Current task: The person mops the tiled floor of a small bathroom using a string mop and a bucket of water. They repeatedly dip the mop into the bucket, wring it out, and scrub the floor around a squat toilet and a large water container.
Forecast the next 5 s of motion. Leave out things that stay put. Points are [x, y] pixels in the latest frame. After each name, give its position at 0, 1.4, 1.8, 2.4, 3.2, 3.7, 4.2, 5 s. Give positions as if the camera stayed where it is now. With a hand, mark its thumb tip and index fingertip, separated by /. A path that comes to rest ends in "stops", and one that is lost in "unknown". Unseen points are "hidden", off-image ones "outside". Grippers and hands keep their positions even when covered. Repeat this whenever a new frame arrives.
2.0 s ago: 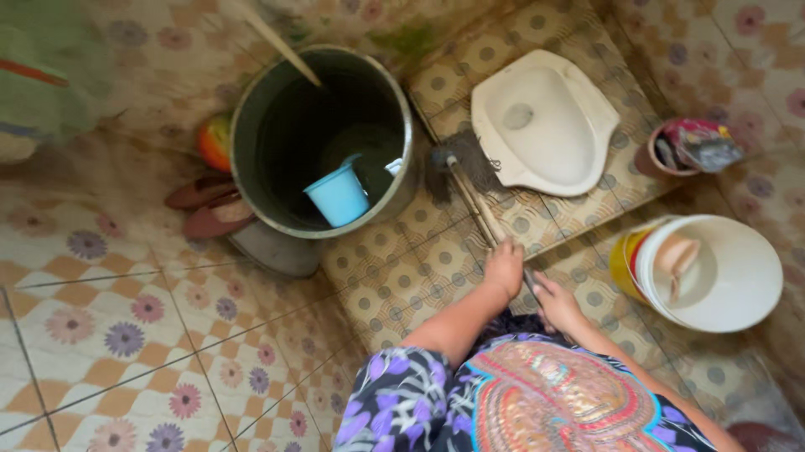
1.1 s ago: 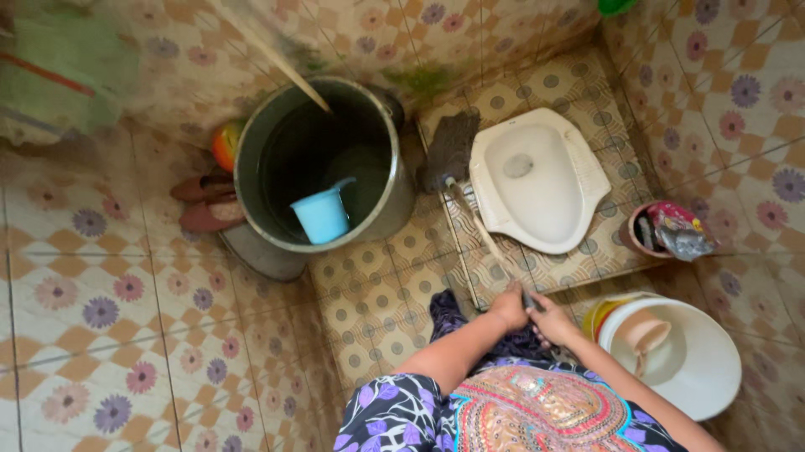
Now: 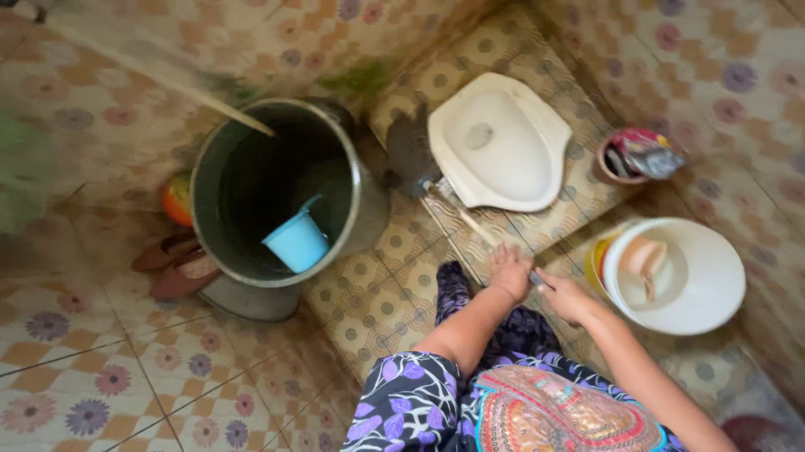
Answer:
grey string mop with long handle: [435, 190] [527, 271] [435, 252] [393, 234] [367, 288] [386, 355] [300, 353] [335, 375]
left hand: [532, 275]/[533, 261] [635, 387]/[637, 379] [539, 345]/[538, 339] [493, 311]/[494, 307] [452, 326]/[453, 326] [489, 421]/[492, 411] [377, 373]/[372, 360] [434, 420]/[435, 419]
right hand: [540, 283]/[535, 265] [645, 413]/[639, 379] [546, 364]/[544, 340] [499, 344]/[494, 313] [448, 351]/[448, 331] [490, 432]/[482, 406] [367, 380]/[364, 362] [438, 434]/[428, 407]

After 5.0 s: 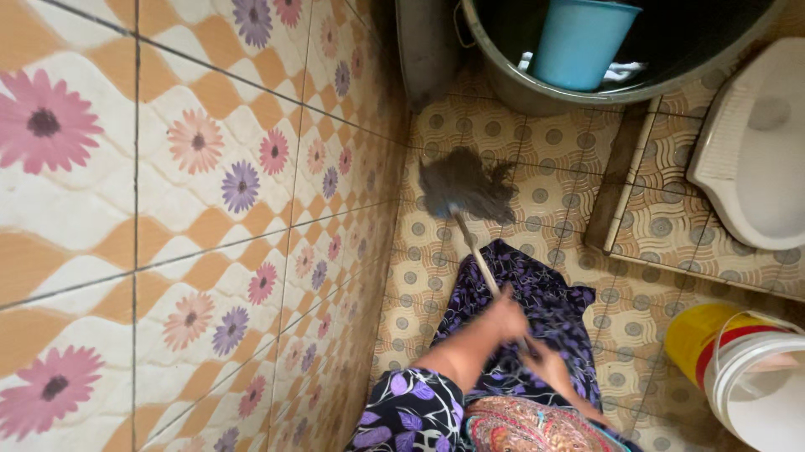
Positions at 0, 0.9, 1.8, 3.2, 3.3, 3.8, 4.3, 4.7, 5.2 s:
grey string mop with long handle: [455, 213] [575, 183] [413, 238] [490, 305] [500, 302] [500, 205] [542, 298] [505, 204] [402, 260]
left hand: [511, 334]/[507, 332] [587, 319]/[589, 313] [496, 322]/[498, 320] [568, 449]/[568, 445] [559, 450]/[559, 448] [540, 305]/[544, 290] outside/[586, 451] [544, 314]/[546, 310] [492, 356]/[494, 353]
right hand: [518, 352]/[523, 325] [585, 346]/[594, 331] [502, 350]/[498, 327] outside/[571, 439] outside/[565, 442] [541, 319]/[543, 302] outside/[580, 443] [538, 322]/[541, 314] [492, 376]/[493, 363]

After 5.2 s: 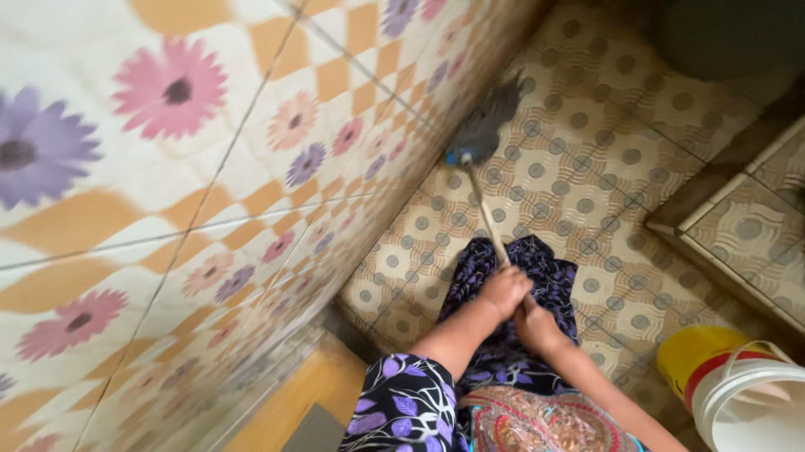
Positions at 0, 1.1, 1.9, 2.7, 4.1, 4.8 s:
grey string mop with long handle: [469, 164] [587, 173] [612, 250] [583, 380] [600, 416] [689, 415]
left hand: [522, 289]/[525, 288] [628, 312]/[630, 302] [540, 358]/[539, 354] outside [493, 439]/[492, 431] [552, 405]/[554, 398]
right hand: [517, 307]/[521, 296] [627, 323]/[632, 313] [533, 366]/[541, 358] outside [501, 437]/[502, 428] [556, 424]/[555, 410]

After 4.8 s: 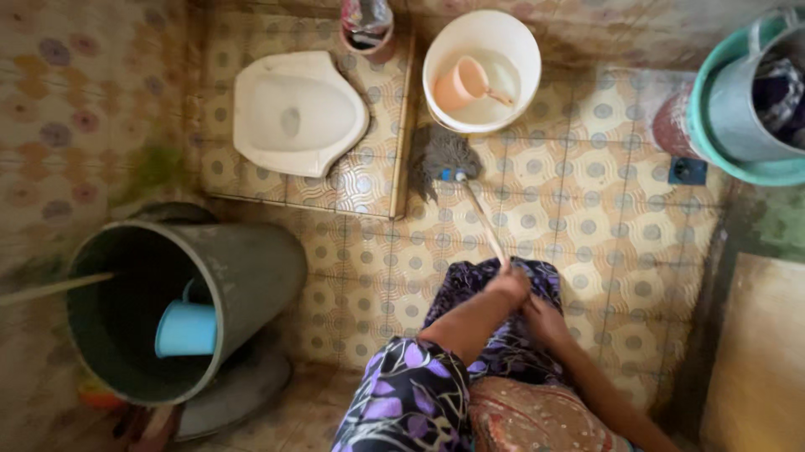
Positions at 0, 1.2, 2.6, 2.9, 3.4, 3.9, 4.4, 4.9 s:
grey string mop with long handle: [463, 182] [534, 187] [580, 212] [599, 111] [594, 125] [587, 181] [591, 71] [590, 188]
left hand: [524, 292]/[523, 282] [532, 339]/[557, 330] [563, 289]/[574, 277] [568, 250]/[571, 230] [532, 237]/[533, 221] [530, 245]/[535, 232] [511, 227]/[511, 213] [548, 225]/[548, 211]
right hand: [523, 303]/[521, 296] [537, 337]/[546, 315] [586, 346]/[593, 337] [593, 243]/[604, 228] [582, 263]/[594, 251] [569, 310]/[579, 297] [574, 180]/[585, 164] [549, 298]/[563, 288]

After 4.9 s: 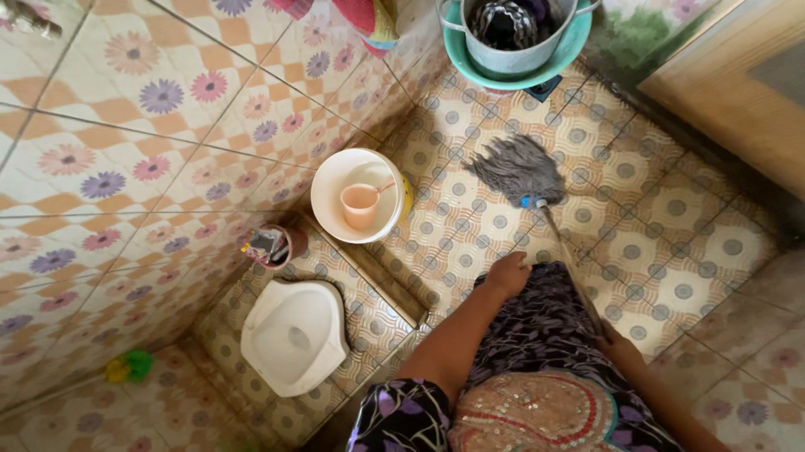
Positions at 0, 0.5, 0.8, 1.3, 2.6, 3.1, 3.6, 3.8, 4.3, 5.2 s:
grey string mop with long handle: [543, 208] [559, 135] [562, 204] [587, 220] [494, 163] [479, 202] [457, 172] [462, 191] [481, 177] [511, 148]
left hand: [531, 266]/[524, 253] [525, 268]/[519, 254] [527, 269]/[520, 256] [533, 282]/[527, 274] [524, 286]/[515, 276] [518, 269]/[514, 264] [495, 250]/[496, 246] [505, 259]/[504, 257] [536, 236]/[535, 238] [571, 214]/[566, 219]
right hand: [591, 331]/[599, 309] [597, 231]/[603, 222] [627, 326]/[631, 318] [632, 329]/[635, 313] [537, 245]/[541, 228] [534, 292]/[536, 271] [524, 264]/[528, 239] [544, 300]/[545, 270] [537, 245]/[540, 239] [568, 229]/[569, 229]

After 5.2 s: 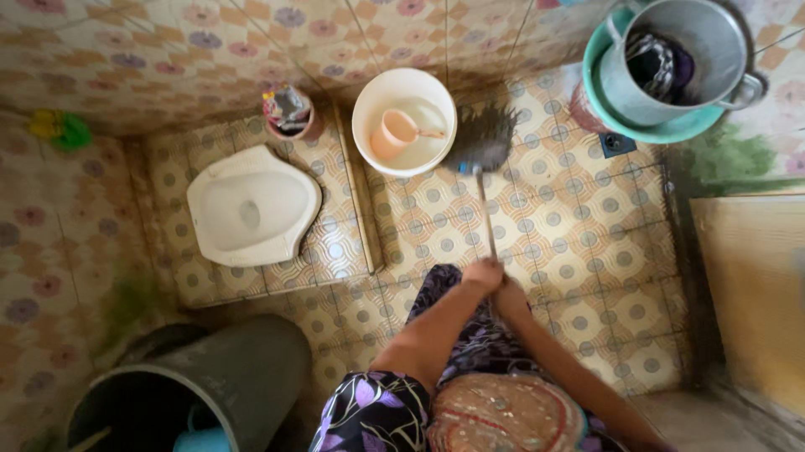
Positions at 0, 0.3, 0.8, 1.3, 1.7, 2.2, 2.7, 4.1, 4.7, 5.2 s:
grey string mop with long handle: [479, 176] [498, 148] [481, 222] [541, 155] [497, 200] [466, 225] [459, 232] [434, 283] [475, 255] [487, 242]
left hand: [501, 263]/[496, 264] [503, 249]/[500, 249] [522, 285]/[514, 287] [532, 267]/[530, 268] [532, 275]/[527, 273] [517, 290]/[532, 268] [518, 291]/[527, 264] [486, 350]/[490, 327] [514, 337]/[518, 315] [516, 339]/[526, 325]
right hand: [491, 277]/[493, 276] [517, 243]/[514, 244] [496, 334]/[497, 328] [552, 243]/[549, 249] [532, 319]/[534, 300] [510, 297]/[514, 300] [504, 265]/[509, 271] [477, 336]/[480, 330] [506, 337]/[511, 328] [523, 341]/[523, 328]

